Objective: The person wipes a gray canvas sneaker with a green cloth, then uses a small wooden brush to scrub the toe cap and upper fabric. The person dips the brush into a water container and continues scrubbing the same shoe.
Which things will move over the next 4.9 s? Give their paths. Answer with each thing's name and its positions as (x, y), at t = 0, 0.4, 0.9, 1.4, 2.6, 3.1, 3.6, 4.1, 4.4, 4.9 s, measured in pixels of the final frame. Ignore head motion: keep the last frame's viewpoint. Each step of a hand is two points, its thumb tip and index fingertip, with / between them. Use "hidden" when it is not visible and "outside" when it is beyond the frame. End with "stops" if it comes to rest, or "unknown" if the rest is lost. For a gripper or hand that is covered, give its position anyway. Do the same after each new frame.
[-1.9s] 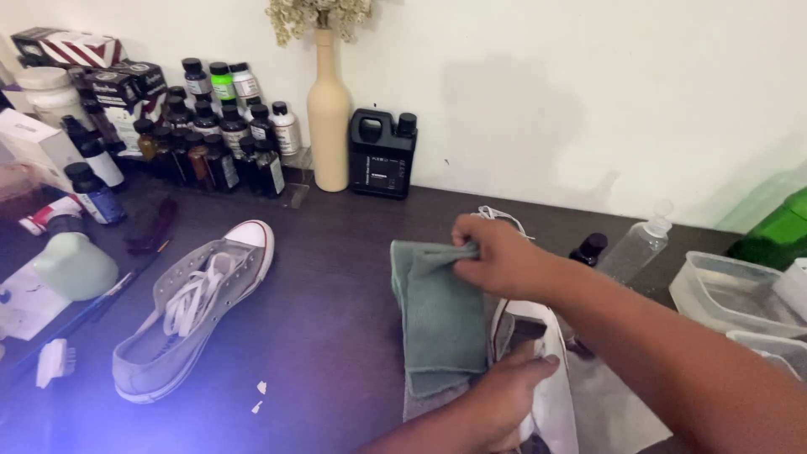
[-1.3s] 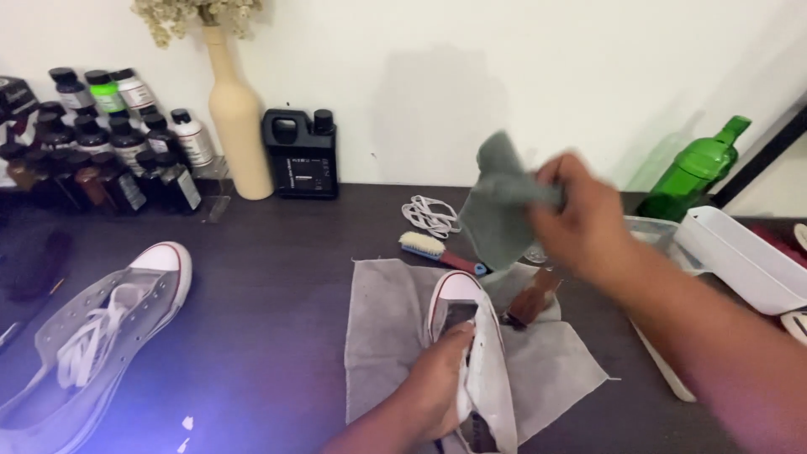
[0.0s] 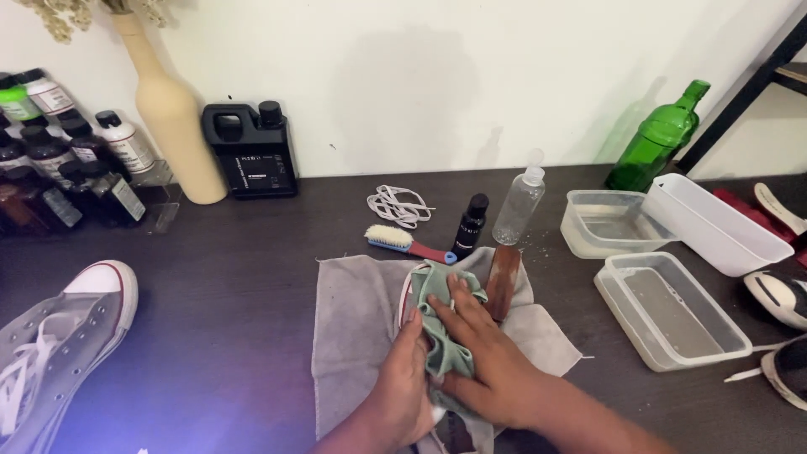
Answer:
green cloth: (444, 315) (455, 315) (471, 364) (493, 407) (499, 425) (468, 322) (485, 395) (551, 283) (450, 325) (480, 387)
gray canvas sneaker without laces: (435, 372) (464, 380) (457, 378) (467, 358) (458, 358) (463, 365) (454, 359) (503, 383) stops
left hand: (418, 309)/(451, 291) (419, 311)/(468, 293) (416, 309)/(480, 314) (419, 311)/(459, 309) (417, 312)/(465, 309) (418, 311)/(467, 312) (412, 311)/(457, 310) (402, 324)/(458, 290) (413, 357)/(445, 297) (446, 318)/(474, 312)
right hand: (437, 376)/(431, 301) (473, 357)/(458, 309) (498, 401)/(468, 367) (544, 440)/(505, 410) (493, 445)/(477, 403) (470, 352)/(460, 299) (498, 446)/(460, 402) (550, 308)/(570, 263) (490, 412)/(439, 328) (487, 358)/(488, 348)

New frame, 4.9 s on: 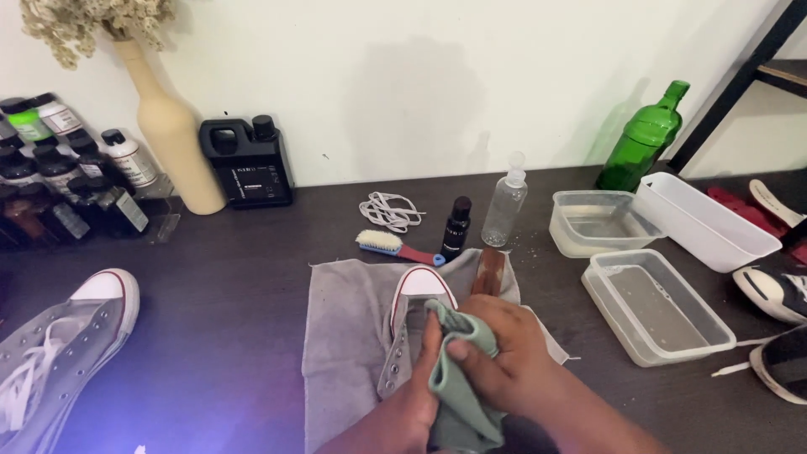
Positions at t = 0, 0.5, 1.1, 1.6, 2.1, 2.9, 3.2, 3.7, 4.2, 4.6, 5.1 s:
green cloth: (459, 376) (437, 371) (541, 305) (429, 396) (506, 311) (526, 270) (364, 317) (354, 296) (452, 301) (483, 315) (486, 359)
gray canvas sneaker without laces: (410, 353) (410, 353) (410, 353) (410, 353) (410, 353) (410, 353) (410, 353) (421, 360) (447, 377) (422, 349) (435, 354)
left hand: (431, 312)/(460, 308) (399, 277)/(466, 291) (397, 307)/(444, 288) (426, 407)/(406, 282) (364, 438)/(374, 256) (329, 310)/(345, 257) (335, 292)/(367, 283) (314, 280)/(318, 263) (441, 304)/(430, 255) (476, 353)/(452, 284) (472, 397)/(493, 342)
right hand: (453, 342)/(460, 336) (433, 429)/(435, 319) (571, 286)/(557, 279) (413, 422)/(430, 358) (551, 272)/(505, 265) (521, 277)/(525, 269) (424, 366)/(397, 310) (456, 366)/(470, 372) (486, 359)/(489, 377) (491, 354)/(496, 381) (492, 357)/(472, 358)

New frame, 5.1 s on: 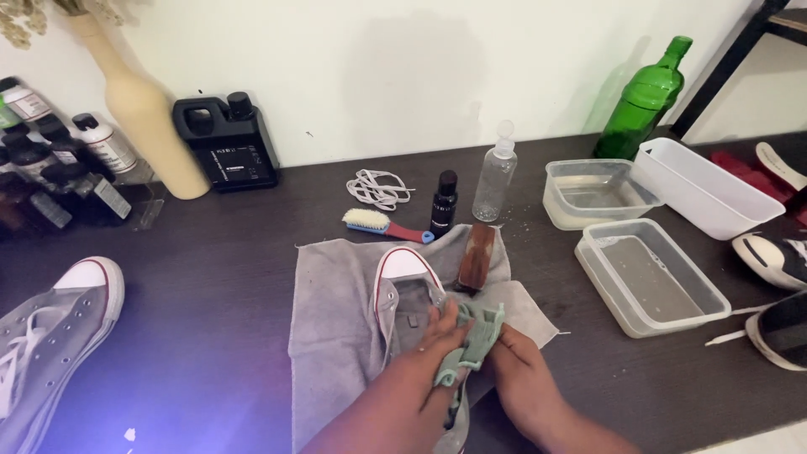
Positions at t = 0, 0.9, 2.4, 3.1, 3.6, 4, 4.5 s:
green cloth: (470, 340) (444, 386) (272, 312) (255, 317) stops
gray canvas sneaker without laces: (414, 338) (417, 337) (412, 350) (420, 339) (439, 321) (431, 314) (424, 303)
small wooden brush: (475, 257) (475, 257) (475, 257) (475, 257) (476, 248) (459, 262) (449, 277)
left hand: (454, 380)/(476, 324) (413, 380)/(440, 375) (232, 278)/(225, 272) (421, 315)/(413, 321) (424, 331)/(444, 292) (425, 336)/(448, 288) (434, 332)/(446, 288)
right hand: (479, 338)/(459, 339) (474, 335)/(465, 350) (484, 330)/(455, 333) (473, 283)/(471, 267) (475, 279)/(490, 259) (494, 288)/(465, 253) (467, 287)/(451, 254)

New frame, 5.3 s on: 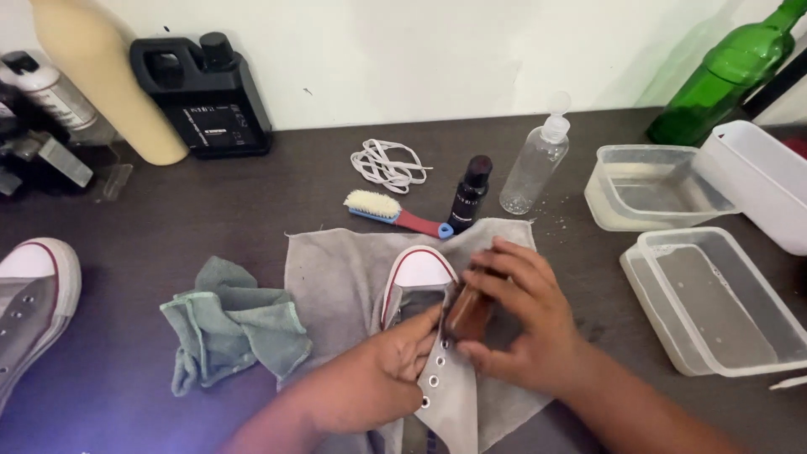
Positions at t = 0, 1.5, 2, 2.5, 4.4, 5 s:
gray canvas sneaker without laces: (435, 358) hidden hidden (435, 341) (417, 328) (420, 315)
small wooden brush: (470, 309) (472, 339) (466, 344) (483, 309) (458, 347) (433, 361)
right hand: (460, 363)/(465, 285) (442, 326)/(444, 311) (456, 368)/(444, 333) (456, 346)/(463, 325) (466, 354)/(456, 328) (439, 402)/(423, 386)

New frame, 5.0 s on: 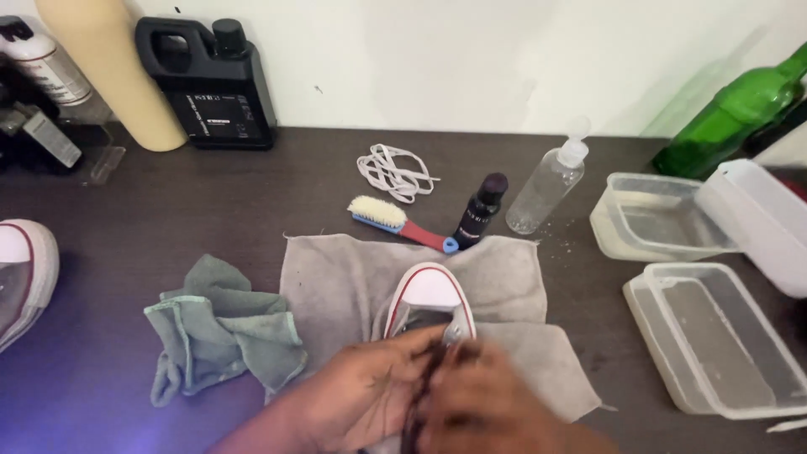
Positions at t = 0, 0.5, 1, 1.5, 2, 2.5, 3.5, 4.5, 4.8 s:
gray canvas sneaker without laces: (427, 340) (436, 372) (424, 350) (425, 359) (432, 368) (436, 362) (436, 364) (432, 368) (429, 366)
small wooden brush: (439, 391) (487, 338) (460, 387) (471, 361) (466, 340) (471, 314) (486, 296) (467, 328) (458, 341)
left hand: (416, 388)/(473, 338) (428, 333)/(474, 340) (430, 335)/(470, 349) (433, 329)/(479, 338) (430, 326)/(463, 314) (430, 329)/(459, 332) (428, 327)/(459, 332) (425, 327)/(466, 317) (420, 323)/(465, 322)
right hand: (444, 437)/(427, 418) (457, 362)/(466, 337) (464, 374)/(456, 339) (461, 357)/(444, 355) (466, 356)/(451, 322) (482, 341)/(476, 297) (461, 320)/(479, 275) (448, 376)/(456, 296) (443, 391)/(438, 323)

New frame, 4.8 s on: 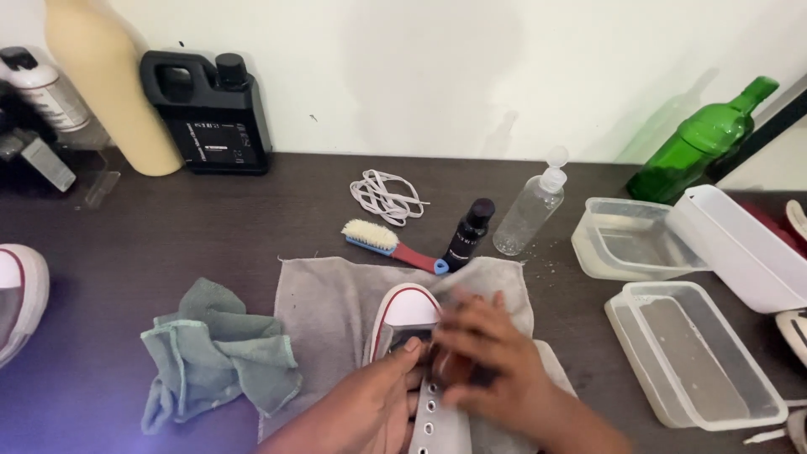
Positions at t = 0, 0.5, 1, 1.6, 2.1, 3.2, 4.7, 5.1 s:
small wooden brush: (455, 357) (462, 346) (457, 351) (468, 336) (467, 335) (456, 358) (700, 338) (697, 335)
left hand: (418, 341)/(461, 340) (419, 343)/(457, 340) (418, 337)/(462, 336) (419, 338)/(457, 340) (417, 339)/(461, 338) (413, 336)/(455, 343) (395, 330)/(434, 345) (403, 331)/(438, 346)
right hand: (441, 408)/(435, 340) (445, 396)/(448, 322) (430, 388)/(436, 330) (437, 360)/(446, 313) (441, 369)/(441, 329) (437, 379)/(435, 334) (706, 357)/(720, 360) (701, 357)/(710, 359)

